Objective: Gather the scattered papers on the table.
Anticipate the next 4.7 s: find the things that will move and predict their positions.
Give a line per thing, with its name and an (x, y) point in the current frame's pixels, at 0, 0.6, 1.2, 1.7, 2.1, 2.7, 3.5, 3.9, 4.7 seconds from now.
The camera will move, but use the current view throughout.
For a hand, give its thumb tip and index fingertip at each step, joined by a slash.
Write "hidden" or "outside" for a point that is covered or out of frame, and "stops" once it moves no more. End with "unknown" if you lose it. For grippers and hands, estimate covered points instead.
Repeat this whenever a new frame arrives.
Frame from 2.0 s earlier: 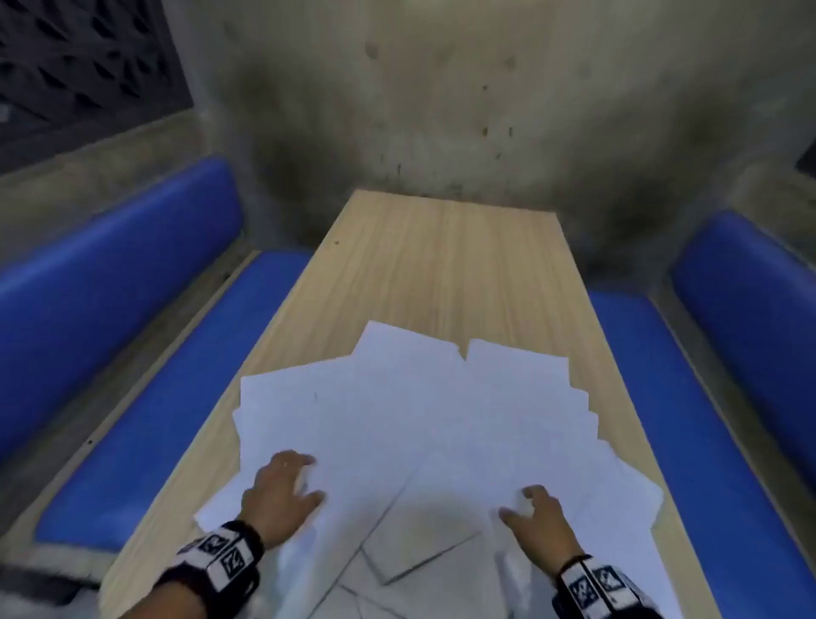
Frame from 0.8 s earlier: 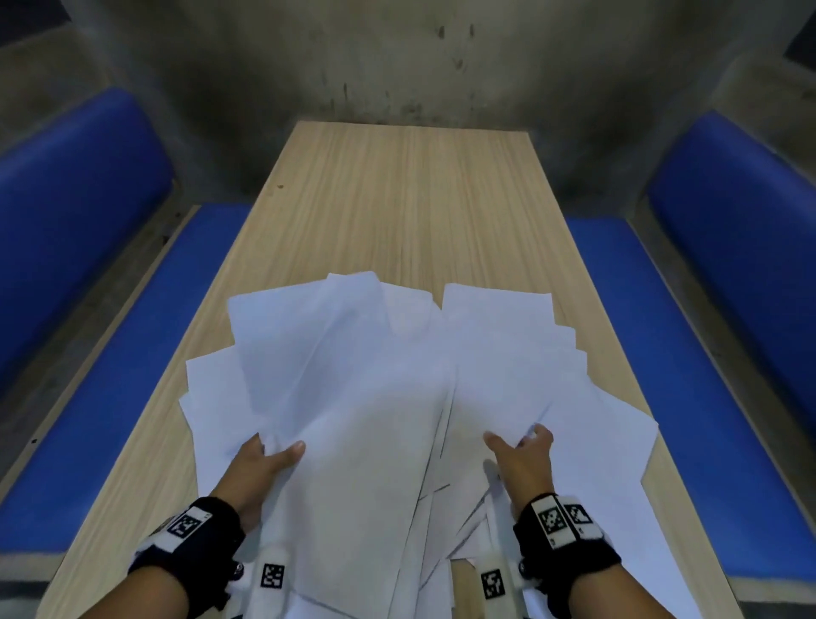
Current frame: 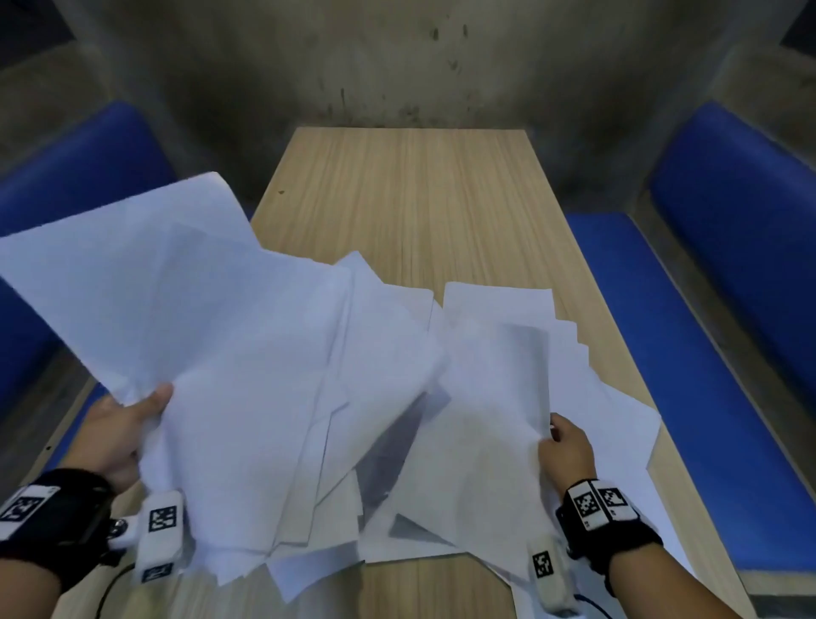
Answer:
white paper sheets: (331, 408) (407, 452) (423, 458) (444, 436) (418, 442) (365, 441) (433, 442) (456, 407) (414, 424)
left hand: (165, 386)/(175, 379) (352, 460)/(344, 454) (385, 421)/(366, 387) (323, 414)/(296, 415) (271, 461)/(221, 445) (159, 455)/(157, 441) (352, 464)/(349, 442) (390, 426)/(371, 380) (315, 438)/(312, 444)
right hand: (550, 451)/(530, 435) (491, 426)/(484, 407) (454, 455)/(456, 428) (516, 439)/(519, 420) (531, 446)/(534, 431) (536, 448)/(533, 433) (499, 417)/(513, 398) (505, 430)/(514, 428) (572, 457)/(647, 454)

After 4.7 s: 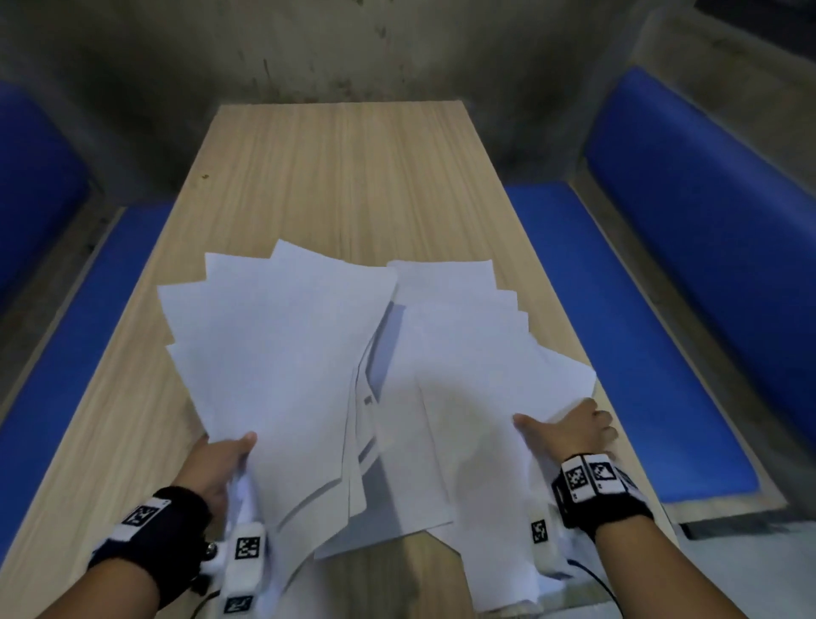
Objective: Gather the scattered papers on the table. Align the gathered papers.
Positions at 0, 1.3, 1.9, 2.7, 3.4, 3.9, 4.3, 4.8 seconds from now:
white paper sheets: (357, 408) (364, 399) (368, 384) (348, 390) (340, 393) (365, 404) (363, 407) (362, 399)
left hand: (254, 435)/(253, 441) (301, 435)/(303, 434) (218, 439)/(211, 428) (289, 431)/(290, 407) (278, 400)/(274, 398) (293, 370)/(268, 347) (271, 400)/(281, 396) (286, 367)/(281, 370)
right hand: (514, 421)/(583, 410) (446, 411)/(448, 400) (533, 363)/(534, 361) (398, 394)/(396, 368) (429, 383)/(432, 346) (422, 360)/(440, 356) (450, 376)/(439, 378) (424, 389)/(422, 356)

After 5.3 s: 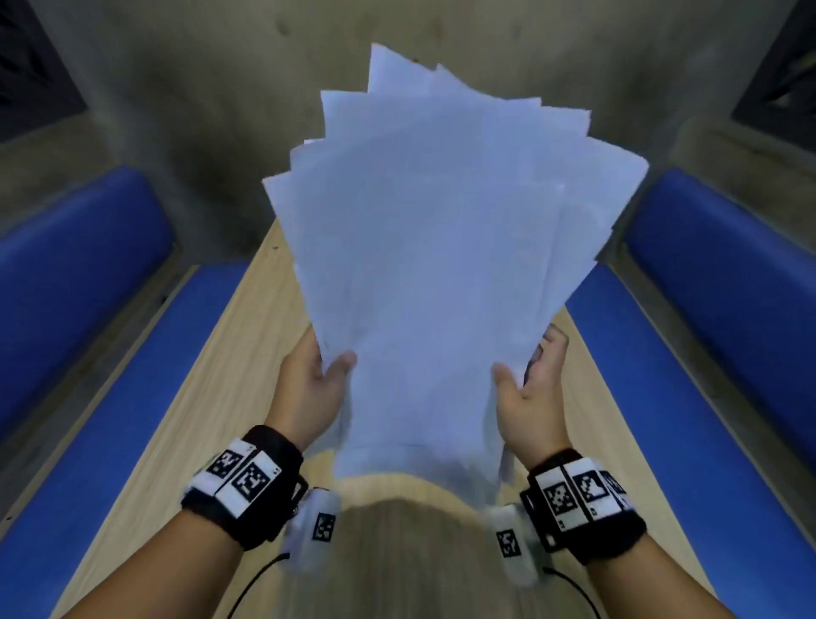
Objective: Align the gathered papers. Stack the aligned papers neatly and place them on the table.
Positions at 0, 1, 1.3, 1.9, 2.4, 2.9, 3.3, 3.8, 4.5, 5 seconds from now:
white paper sheets: (433, 281) (421, 349) (414, 366) (418, 367) (414, 370) (423, 392) (417, 403) (414, 351) (406, 418) (408, 434)
left hand: (348, 353)/(350, 320) (379, 405)/(360, 360) (367, 402)/(350, 359) (376, 401)/(355, 364) (369, 376)/(353, 316) (427, 358)/(425, 259) (406, 326)/(438, 329) (296, 347)/(303, 329) (306, 411)/(321, 364) (290, 399)/(294, 378)
right hand: (499, 368)/(520, 322) (487, 398)/(521, 367) (503, 397)/(531, 356) (484, 396)/(511, 348) (497, 403)/(536, 342) (487, 419)/(496, 372) (481, 411)/(502, 374) (519, 395)/(517, 374) (500, 403)/(511, 359) (507, 420)/(521, 384)

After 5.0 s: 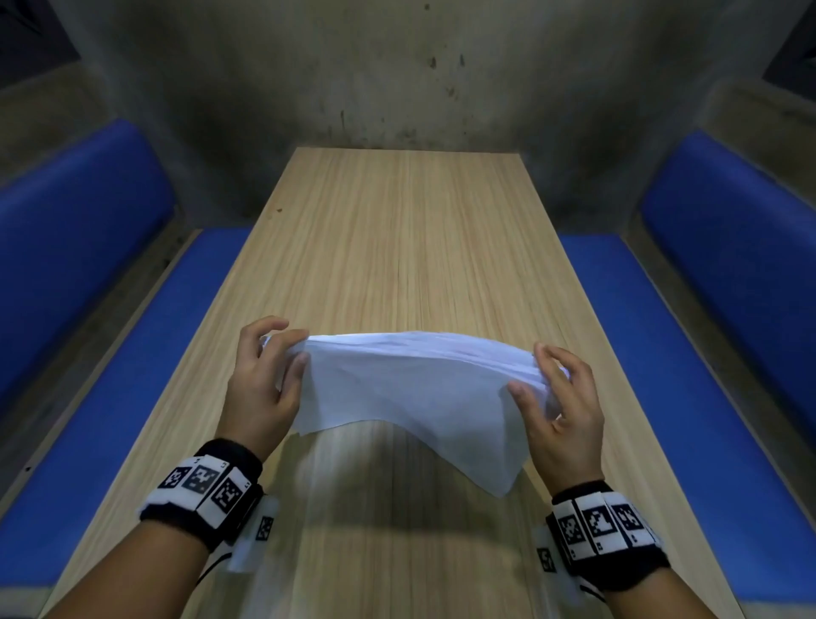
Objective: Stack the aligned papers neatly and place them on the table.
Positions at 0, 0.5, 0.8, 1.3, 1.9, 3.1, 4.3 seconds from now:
white paper sheets: (418, 393) (410, 365) (413, 383) (429, 349) (440, 343) (442, 343) (442, 363)
left hand: (299, 356)/(303, 336) (293, 353)/(286, 339) (304, 379)/(291, 347) (388, 312)/(389, 318) (380, 324)/(328, 259) (366, 351)/(366, 335) (366, 388)/(363, 341)
right hand: (519, 380)/(533, 346) (536, 361)/(537, 348) (518, 384)/(522, 363) (500, 304)/(508, 301) (520, 288)/(542, 239) (523, 340)/(521, 306) (498, 395)/(516, 351)

